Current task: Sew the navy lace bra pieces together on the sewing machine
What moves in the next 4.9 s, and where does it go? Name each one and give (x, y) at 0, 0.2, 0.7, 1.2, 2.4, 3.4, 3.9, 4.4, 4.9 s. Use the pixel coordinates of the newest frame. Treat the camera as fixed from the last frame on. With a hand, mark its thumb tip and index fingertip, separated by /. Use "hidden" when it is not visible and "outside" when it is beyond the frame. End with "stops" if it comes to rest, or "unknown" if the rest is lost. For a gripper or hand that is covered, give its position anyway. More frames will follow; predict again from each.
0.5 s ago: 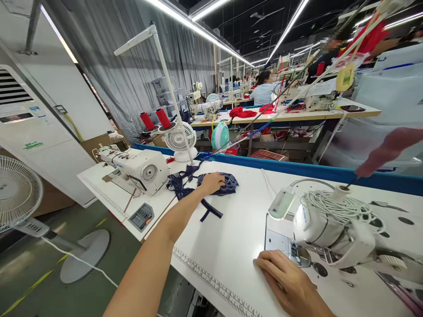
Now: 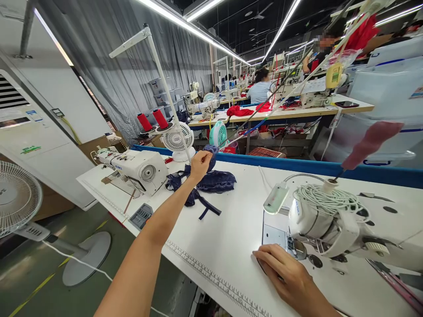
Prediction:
navy lace bra cup piece: (209, 158) (247, 211) (252, 250) (254, 232) (259, 227) stops
left hand: (212, 155)/(216, 158) (246, 219)/(248, 224) (276, 268)/(279, 249) (283, 256)/(290, 246) (271, 240)/(281, 244) (295, 258)/(285, 264) (286, 256)/(284, 263) (287, 255)/(284, 261) (276, 251)/(292, 257)
right hand: (265, 262)/(255, 258) (278, 243)/(265, 236) (284, 268)/(287, 252) (300, 279)/(289, 267) (345, 260)/(346, 254) (305, 271)/(297, 266) (303, 276)/(292, 271) (310, 273)/(300, 266) (309, 272)/(295, 263)

